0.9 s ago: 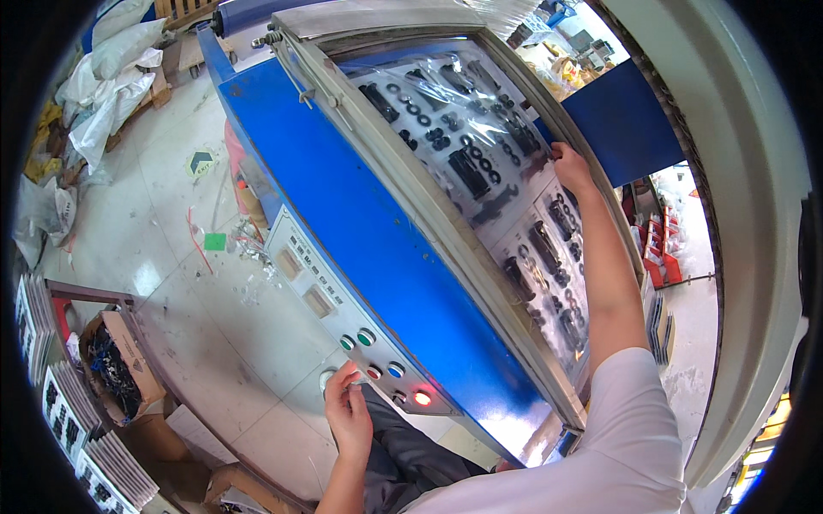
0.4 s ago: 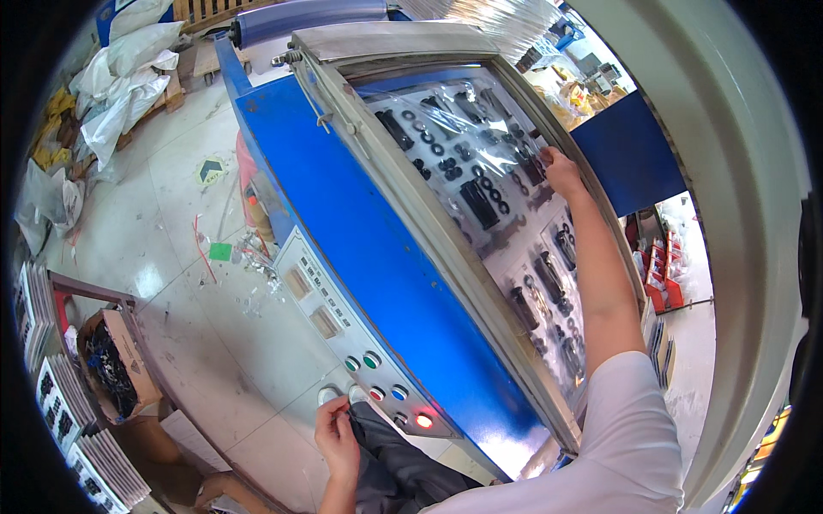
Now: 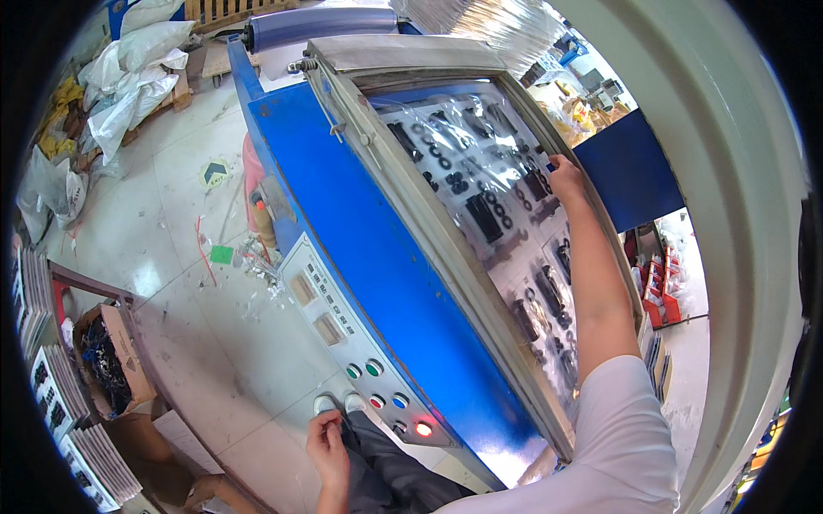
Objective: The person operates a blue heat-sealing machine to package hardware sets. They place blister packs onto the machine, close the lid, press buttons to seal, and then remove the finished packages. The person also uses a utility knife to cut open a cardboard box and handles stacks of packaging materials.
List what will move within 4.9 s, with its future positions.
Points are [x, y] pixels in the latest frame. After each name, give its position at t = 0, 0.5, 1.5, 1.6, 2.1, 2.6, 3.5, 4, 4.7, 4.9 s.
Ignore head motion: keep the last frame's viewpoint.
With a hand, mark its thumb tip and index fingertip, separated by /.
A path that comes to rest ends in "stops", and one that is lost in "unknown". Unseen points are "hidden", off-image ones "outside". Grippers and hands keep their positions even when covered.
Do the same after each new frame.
metal clamp frame with red-knob lever: [440, 247] [440, 247] [440, 247] [440, 247] [440, 247] [440, 247] [440, 247] [440, 247] [486, 449] [538, 364]
left hand: [330, 425]/[335, 416] [318, 441]/[321, 433] [309, 442]/[316, 437] [308, 442]/[316, 438] [306, 443]/[314, 438] [305, 439]/[313, 435] [299, 444]/[306, 440] [357, 425]/[366, 416] [492, 483]/[498, 459] [505, 476]/[515, 484]
right hand: [556, 169]/[551, 157] [547, 145]/[546, 141] [544, 157]/[550, 155] [545, 156]/[551, 154] [546, 170]/[554, 162] [551, 184]/[558, 174] [574, 195]/[578, 197] [630, 286]/[629, 279] [563, 457]/[573, 445] [576, 443]/[582, 433]

